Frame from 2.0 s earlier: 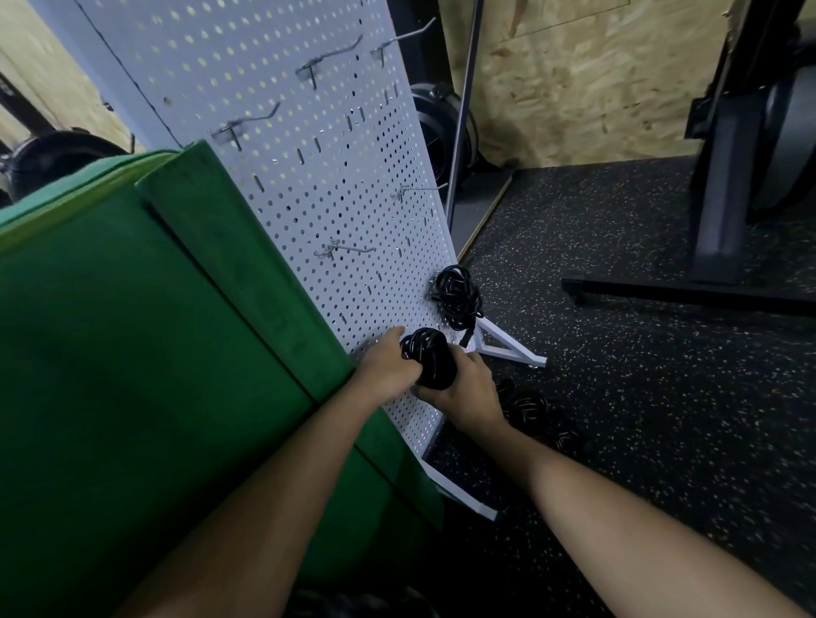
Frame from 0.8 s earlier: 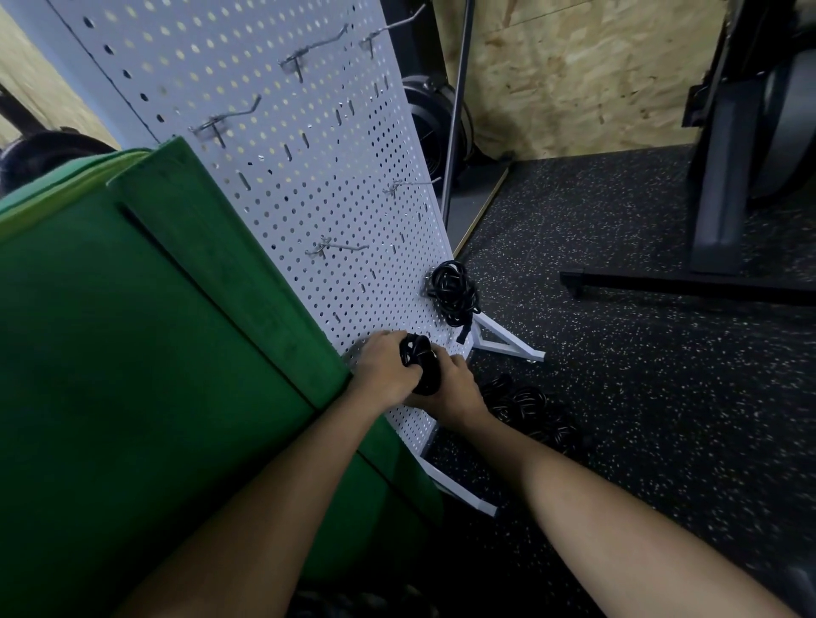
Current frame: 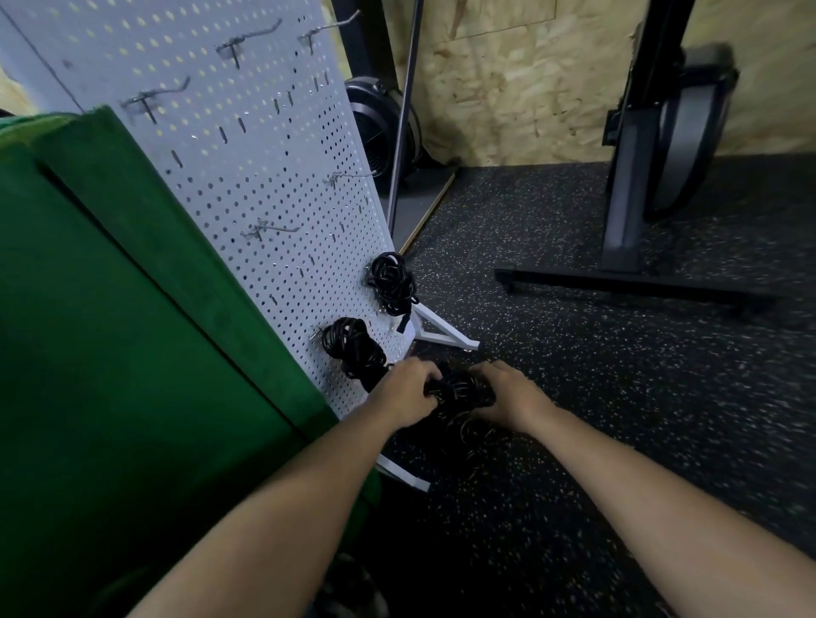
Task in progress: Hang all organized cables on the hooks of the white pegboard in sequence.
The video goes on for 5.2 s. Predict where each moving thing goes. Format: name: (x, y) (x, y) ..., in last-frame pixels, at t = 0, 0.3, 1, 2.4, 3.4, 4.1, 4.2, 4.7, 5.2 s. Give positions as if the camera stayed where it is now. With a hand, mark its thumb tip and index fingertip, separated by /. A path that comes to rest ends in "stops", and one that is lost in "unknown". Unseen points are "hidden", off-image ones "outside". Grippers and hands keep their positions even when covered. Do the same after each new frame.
thick black cable bundle: (456, 398) (462, 403) (471, 400) (345, 253) (319, 252) (302, 249) (307, 252) (302, 259) (302, 259)
left hand: (433, 400)/(439, 377) (449, 411)/(437, 390) (469, 393)/(458, 377) (301, 251)/(276, 187) (313, 253)/(279, 191) (312, 245)/(278, 187) (309, 251)/(283, 188) (403, 289)/(408, 252) (477, 433)/(463, 406)
right hand: (469, 412)/(469, 366) (491, 422)/(486, 379) (510, 411)/(505, 370) (327, 283)/(356, 234) (303, 281)/(324, 233) (294, 277)/(307, 247) (293, 285)/(303, 240) (410, 343)/(416, 285) (504, 426)/(492, 377)

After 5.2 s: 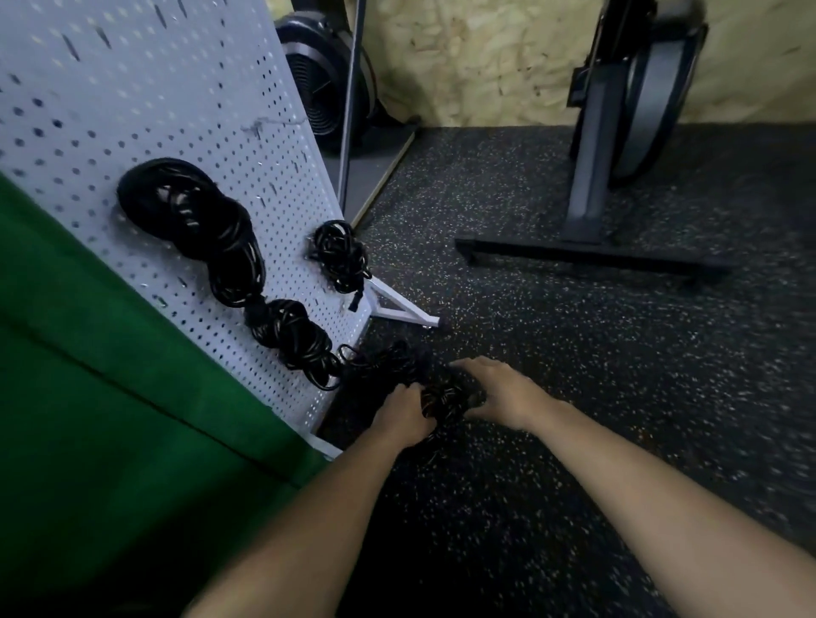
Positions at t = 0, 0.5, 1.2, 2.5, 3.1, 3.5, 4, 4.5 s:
wrapped black cable bundle: (440, 398) (440, 398) (421, 330) (348, 153) (319, 151) (315, 158) (306, 160) (304, 165)
left hand: (435, 421)/(421, 391) (443, 413)/(422, 401) (421, 317)/(403, 317) (271, 142)/(285, 103) (251, 138)/(270, 92) (252, 136)/(266, 93) (264, 137)/(272, 102) (255, 103)/(269, 83)
right hand: (463, 415)/(451, 361) (475, 411)/(465, 361) (432, 360)/(422, 295) (321, 160)/(365, 128) (297, 152)/(335, 120) (296, 161)/(329, 129) (287, 177)/(315, 134) (283, 201)/(325, 145)

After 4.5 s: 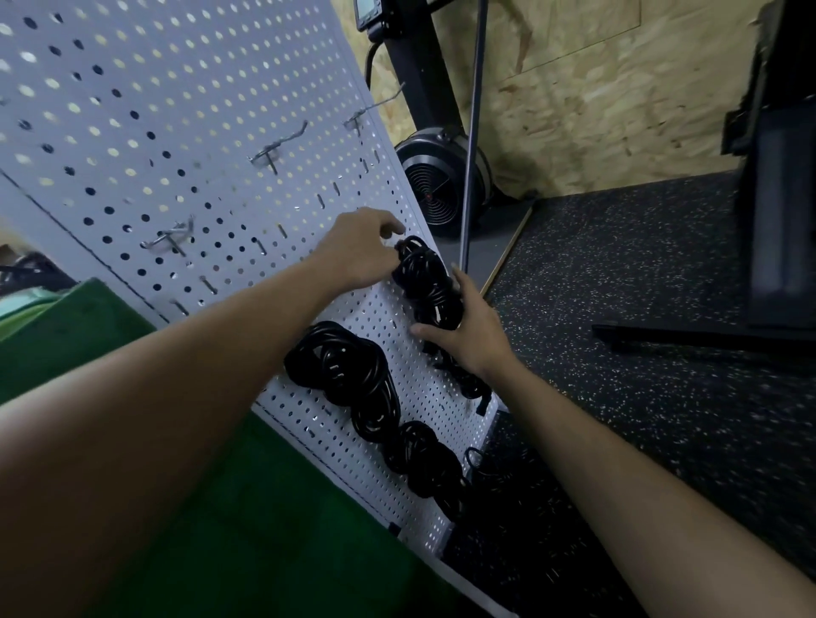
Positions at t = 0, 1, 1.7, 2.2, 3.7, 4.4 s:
looped black power cord: hidden (580, 551) (583, 560) (617, 544) (273, 221) (252, 233)
left hand: (388, 250)/(400, 227) (572, 573)/(554, 528) (580, 594)/(565, 564) (581, 543)/(600, 541) (126, 207)/(185, 184) (100, 230)/(184, 206)
right hand: (412, 330)/(450, 268) (703, 548)/(664, 491) (674, 566)/(643, 523) (690, 589)/(659, 477) (254, 269)/(286, 221) (214, 269)/(245, 223)

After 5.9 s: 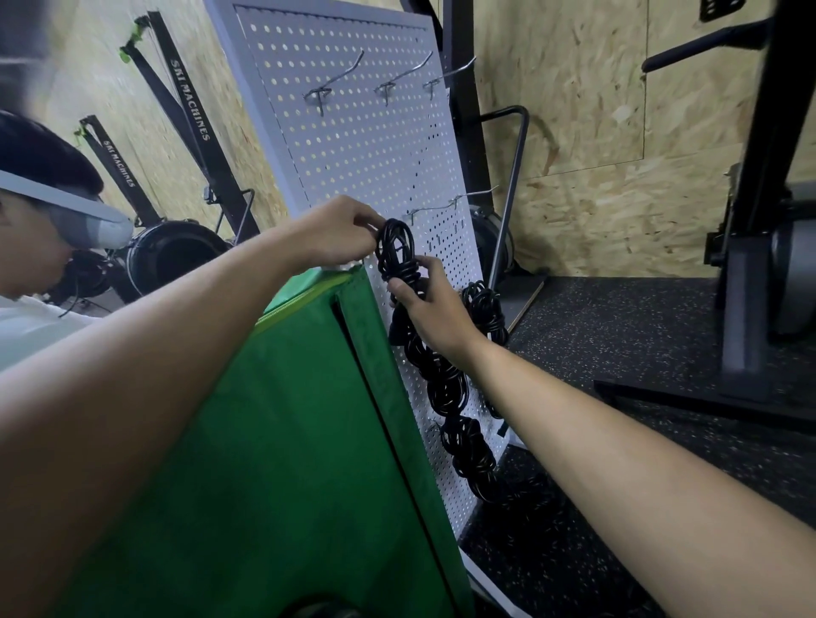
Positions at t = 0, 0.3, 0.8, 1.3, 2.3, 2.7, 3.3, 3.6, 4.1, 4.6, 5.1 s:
slim black power cord bundle: hidden hidden hidden outside (632, 557) (629, 385) (525, 243) (488, 218) (469, 211) (441, 226) (444, 260)
left hand: (361, 239)/(387, 236) (362, 214)/(385, 211) (464, 254)/(482, 251) (589, 462)/(583, 445) (617, 552)/(595, 541) (618, 372)/(613, 359) (427, 193)/(451, 179) (404, 210)/(428, 198) (400, 207)/(432, 200) (398, 194)/(410, 177) (478, 229)/(495, 216)
right hand: (394, 282)/(407, 265) (390, 285)/(401, 263) (487, 326)/(495, 296) (667, 478)/(659, 429) (670, 551)/(650, 491) (633, 409)/(627, 388) (505, 271)/(523, 247) (474, 244)/(492, 223) (451, 234)/(461, 221) (417, 240)/(434, 237) (502, 312)/(510, 286)

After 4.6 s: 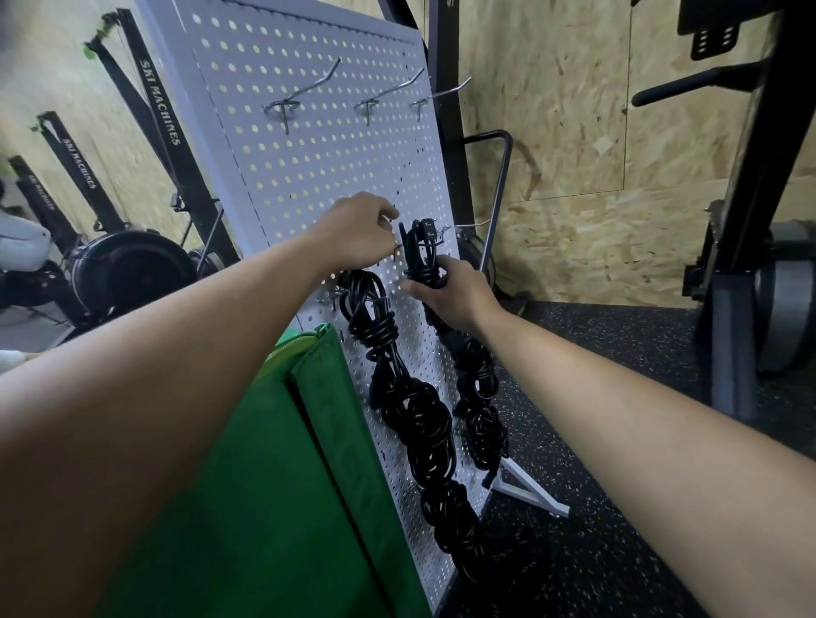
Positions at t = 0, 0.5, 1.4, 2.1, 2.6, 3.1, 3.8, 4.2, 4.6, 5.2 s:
slim black power cord bundle: (427, 265) (442, 276) stops
small black power cord bundle: hidden hidden (516, 587) (613, 585) (634, 454) (589, 339) (530, 226) (495, 233) (484, 245) (485, 253)
left hand: (378, 230)/(393, 210) (474, 279)/(494, 263) outside/(526, 582) (614, 610)/(602, 572) (611, 469)/(620, 427) (543, 292)/(560, 253) (470, 221)/(470, 211) (457, 248)/(454, 244) (450, 232)/(441, 238) (500, 237)/(513, 236)
right hand: (400, 282)/(419, 277) (499, 373)/(506, 339) (623, 591)/(612, 549) (682, 586)/(664, 528) (661, 489)/(642, 453) (583, 370)/(599, 352) (519, 247)/(539, 243) (491, 254)/(507, 246) (477, 266)/(492, 258) (511, 318)/(525, 297)

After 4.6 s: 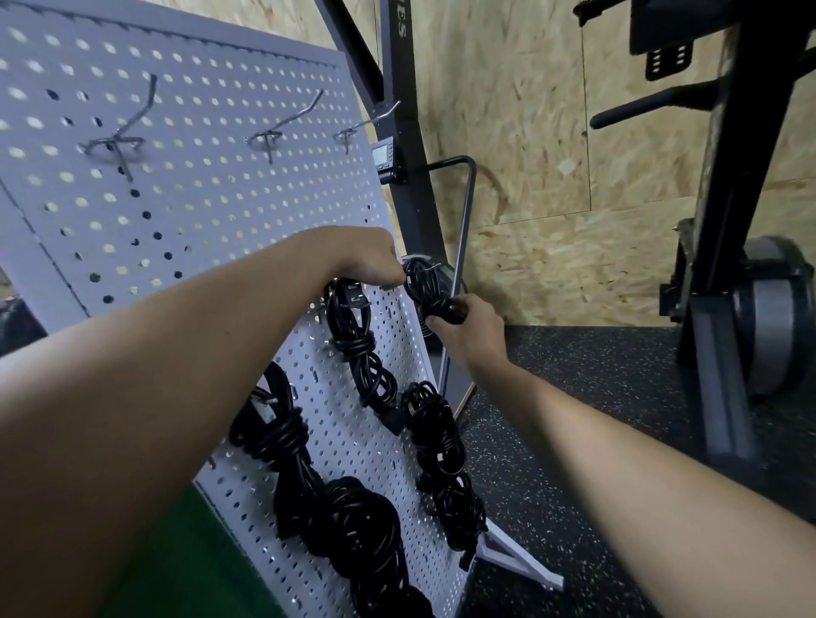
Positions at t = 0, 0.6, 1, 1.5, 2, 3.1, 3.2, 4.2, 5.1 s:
small black power cord bundle: (433, 293) (432, 305) (431, 315) hidden hidden hidden hidden hidden hidden
knotted black cable bundle: hidden hidden hidden outside outside outside outside (575, 435) (290, 192)
left hand: (390, 281)/(381, 288) (442, 293)/(461, 288) (523, 522)/(527, 513) outside outside outside outside (551, 454)/(560, 354) (94, 141)/(99, 31)
right hand: (428, 317)/(447, 305) (468, 386)/(485, 356) (591, 575)/(585, 545) outside outside outside outside/(661, 602) (568, 493)/(585, 433) (257, 233)/(299, 208)

